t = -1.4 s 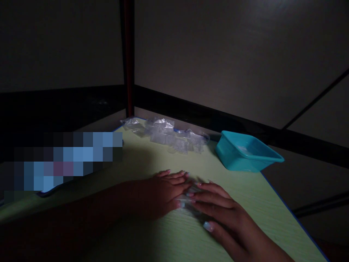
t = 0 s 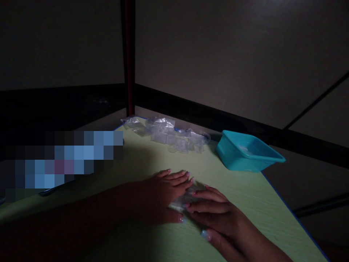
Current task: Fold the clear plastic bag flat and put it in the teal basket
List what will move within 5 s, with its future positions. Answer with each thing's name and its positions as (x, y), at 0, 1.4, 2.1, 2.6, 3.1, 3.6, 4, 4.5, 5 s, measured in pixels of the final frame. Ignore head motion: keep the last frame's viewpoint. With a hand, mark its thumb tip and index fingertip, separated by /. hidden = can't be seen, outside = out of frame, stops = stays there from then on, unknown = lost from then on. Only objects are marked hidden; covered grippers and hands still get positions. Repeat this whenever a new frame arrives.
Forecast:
left hand: (186, 223)/(196, 183) (179, 197)/(193, 179) (180, 163)/(187, 155) (180, 169)/(178, 174) (177, 182)/(174, 185) (177, 194)/(174, 186) (179, 212)/(175, 187) (185, 206)/(178, 185) (177, 214)/(171, 184)
right hand: (203, 236)/(185, 214) (203, 250)/(184, 215) (195, 258)/(180, 202) (206, 257)/(187, 205) (201, 260)/(185, 203) (208, 260)/(190, 206) (217, 249)/(197, 208) (194, 242)/(189, 187) (197, 241)/(191, 190)

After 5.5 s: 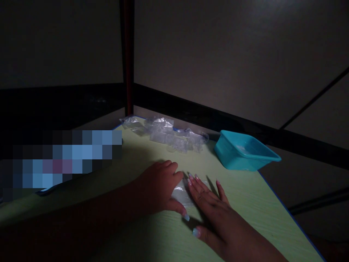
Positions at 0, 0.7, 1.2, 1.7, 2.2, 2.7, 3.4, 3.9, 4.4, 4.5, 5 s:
left hand: (188, 216)/(176, 185) (181, 208)/(170, 184) (178, 186)/(173, 177) (177, 174)/(171, 175) (173, 166)/(170, 173) (170, 163)/(165, 166) (171, 177)/(165, 174) (170, 178)/(164, 177) (171, 175)/(163, 166) (173, 183)/(163, 170) (174, 188)/(165, 175)
right hand: (195, 232)/(191, 185) (204, 207)/(200, 177) (210, 185)/(206, 166) (205, 190)/(203, 167) (206, 190)/(203, 167) (202, 183)/(200, 165) unknown

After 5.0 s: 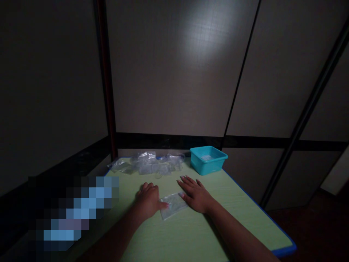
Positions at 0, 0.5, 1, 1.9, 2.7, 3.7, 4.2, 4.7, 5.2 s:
clear plastic bag: (174, 205) (174, 205) (175, 205) (175, 205) (169, 202) (163, 199) (165, 195) (173, 197) (172, 195)
left hand: (167, 205)/(158, 199) (167, 206)/(159, 199) (164, 197)/(162, 193) (170, 196)/(165, 194) (160, 190)/(162, 190) (165, 198)/(168, 194) (173, 190)/(173, 190) (182, 191)/(181, 189) (165, 192)/(169, 182)

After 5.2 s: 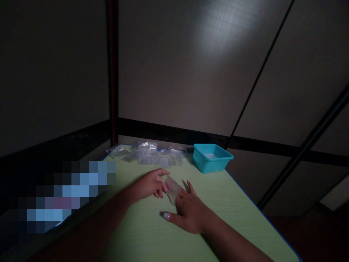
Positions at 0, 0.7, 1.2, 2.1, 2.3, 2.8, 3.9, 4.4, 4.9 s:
clear plastic bag: (173, 190) (173, 192) (172, 192) (167, 198) (166, 196) (167, 197) (164, 199) (166, 198) (167, 198)
left hand: (164, 185)/(169, 175) (168, 186)/(168, 185) (168, 186)/(169, 181) (161, 197)/(167, 197) (161, 198)/(167, 196) (160, 206)/(170, 200) (162, 201)/(168, 191) (163, 197)/(163, 193) (165, 198)/(164, 194)
right hand: (166, 217)/(166, 186) (175, 201)/(178, 174) (178, 192)/(180, 198) (175, 198)/(171, 178) (177, 195)/(174, 175) (182, 190)/(178, 179) (166, 224)/(163, 190) (169, 222)/(164, 193) (173, 200)/(175, 204)

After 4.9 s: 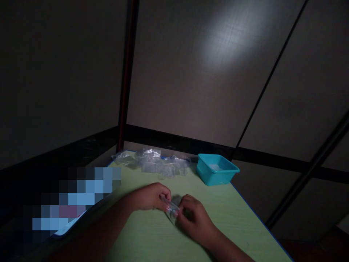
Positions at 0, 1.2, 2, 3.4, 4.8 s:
clear plastic bag: (172, 210) (178, 204) (179, 204) (182, 207) (175, 208)
left hand: (169, 211)/(169, 206) (169, 203)/(174, 193) (177, 211)/(178, 195) (179, 206)/(182, 201) (176, 228)/(179, 223)
right hand: (178, 213)/(180, 218) (186, 200)/(190, 210) (188, 193)/(191, 205) (190, 203)/(191, 205) (180, 217)/(174, 197)

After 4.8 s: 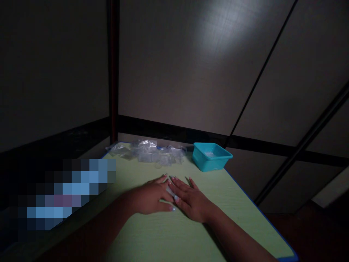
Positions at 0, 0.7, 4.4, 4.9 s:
left hand: (172, 210)/(175, 206) (169, 173)/(172, 166) unknown
right hand: (176, 201)/(170, 184) (176, 198)/(172, 177) (170, 180)/(176, 160) (168, 179)/(178, 161)

